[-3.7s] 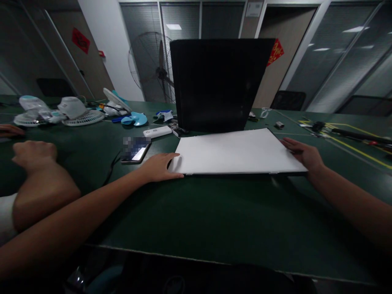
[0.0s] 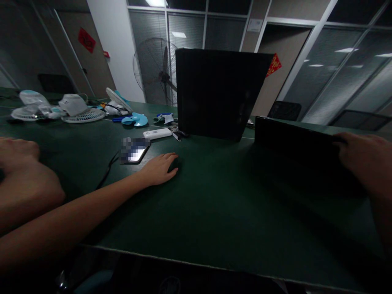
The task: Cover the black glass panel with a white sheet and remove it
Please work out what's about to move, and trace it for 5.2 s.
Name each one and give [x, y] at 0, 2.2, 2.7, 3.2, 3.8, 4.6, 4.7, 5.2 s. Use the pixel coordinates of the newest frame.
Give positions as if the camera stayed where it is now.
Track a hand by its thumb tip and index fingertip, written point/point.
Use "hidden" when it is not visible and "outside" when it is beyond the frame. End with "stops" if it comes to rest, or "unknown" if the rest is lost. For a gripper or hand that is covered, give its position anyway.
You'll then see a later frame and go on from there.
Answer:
black glass panel: [309, 153] [215, 175] [217, 174] [219, 168] [216, 187] stops
glossy white sheet: hidden [309, 169] [309, 169] [315, 172] [319, 173] [248, 172] [239, 174] [218, 167]
left hand: [178, 169]/[178, 157] [173, 196]/[183, 163] [171, 198]/[191, 172] [181, 183]/[189, 165] [186, 184]/[190, 164] [184, 178]/[196, 162] [184, 180]/[197, 172] [169, 172]/[177, 170]

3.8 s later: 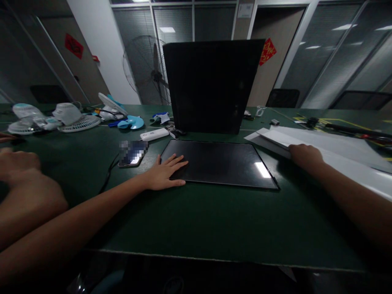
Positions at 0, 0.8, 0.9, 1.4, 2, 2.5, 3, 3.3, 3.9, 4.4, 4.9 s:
glossy white sheet: [318, 158] [246, 165] [236, 168] [216, 162] [214, 162] [214, 162] [178, 159] hidden hidden hidden hidden
translucent white sheet: hidden [318, 160] [318, 160] [318, 160] [316, 160] [277, 139] [243, 161] [229, 162] [219, 161] [213, 161] [214, 161]
left hand: [185, 182]/[188, 162] [183, 176]/[193, 160] [183, 178]/[195, 169] [168, 172]/[175, 170] [164, 167]/[171, 168] [160, 168]/[170, 168] [157, 167]/[173, 162] [170, 163]/[175, 155] [170, 169]/[176, 167] [169, 168]/[169, 169] [172, 162]/[167, 155]
right hand: [294, 152]/[292, 153] [251, 182]/[247, 177] [247, 189]/[240, 183] [276, 151]/[278, 146] [288, 156]/[289, 156] [281, 143]/[281, 139] [249, 176]/[239, 171] [243, 183]/[227, 174] [246, 181]/[231, 173] [246, 180]/[235, 175] [247, 168]/[244, 153]

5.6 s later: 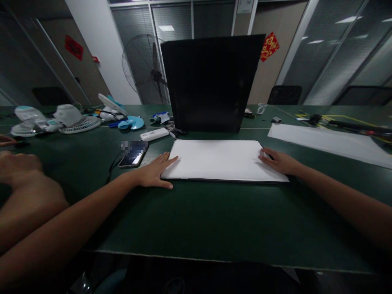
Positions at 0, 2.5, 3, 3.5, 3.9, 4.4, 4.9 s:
translucent white sheet: [330, 142] [336, 153] [325, 133] [313, 112] [250, 161] [235, 160] [226, 159]
right hand: [259, 157]/[260, 152] [289, 149]/[300, 150] unknown

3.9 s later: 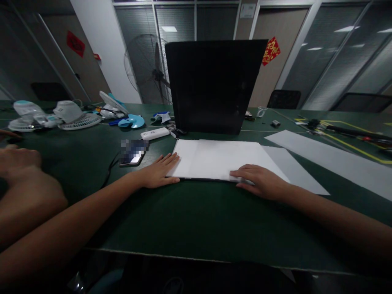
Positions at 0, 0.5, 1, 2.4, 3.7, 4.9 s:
translucent white sheet: [251, 163] [235, 162] [227, 161] [223, 160] hidden hidden
translucent white sheet: [331, 158] [331, 158] [331, 158] [330, 159] [233, 161] [223, 159]
right hand: [242, 184]/[231, 174] [268, 155]/[282, 155] [264, 150]/[272, 151] [296, 154]/[296, 154] [240, 181]/[227, 171] [264, 158]/[270, 156]

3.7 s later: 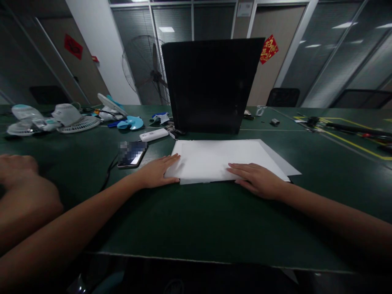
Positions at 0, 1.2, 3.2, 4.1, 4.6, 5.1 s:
black glass panel: [222, 181] [222, 181] [222, 181] [232, 165] [232, 165] [226, 166]
translucent white sheet: [232, 161] [222, 159] [222, 159] [232, 155] [232, 154] [224, 157]
left hand: [179, 180]/[179, 156] [177, 181]/[181, 159] [178, 181]/[181, 161] [176, 180]/[183, 158] [176, 179]/[183, 158] [172, 170]/[178, 167]
right hand: [240, 181]/[227, 171] [264, 157]/[270, 155] [281, 144]/[275, 142] [286, 145]/[279, 142] unknown

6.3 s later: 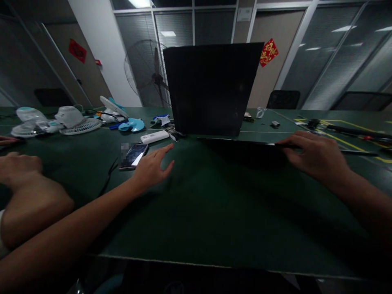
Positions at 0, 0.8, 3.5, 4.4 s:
black glass panel: [269, 150] [313, 141] [279, 156] [226, 174]
left hand: [173, 162]/[172, 145] [176, 168]/[176, 153] [176, 167]/[176, 153] [181, 178]/[188, 168]
right hand: [285, 148]/[278, 144] [331, 132]/[339, 126] [298, 158]/[308, 150] [267, 159]/[265, 152]

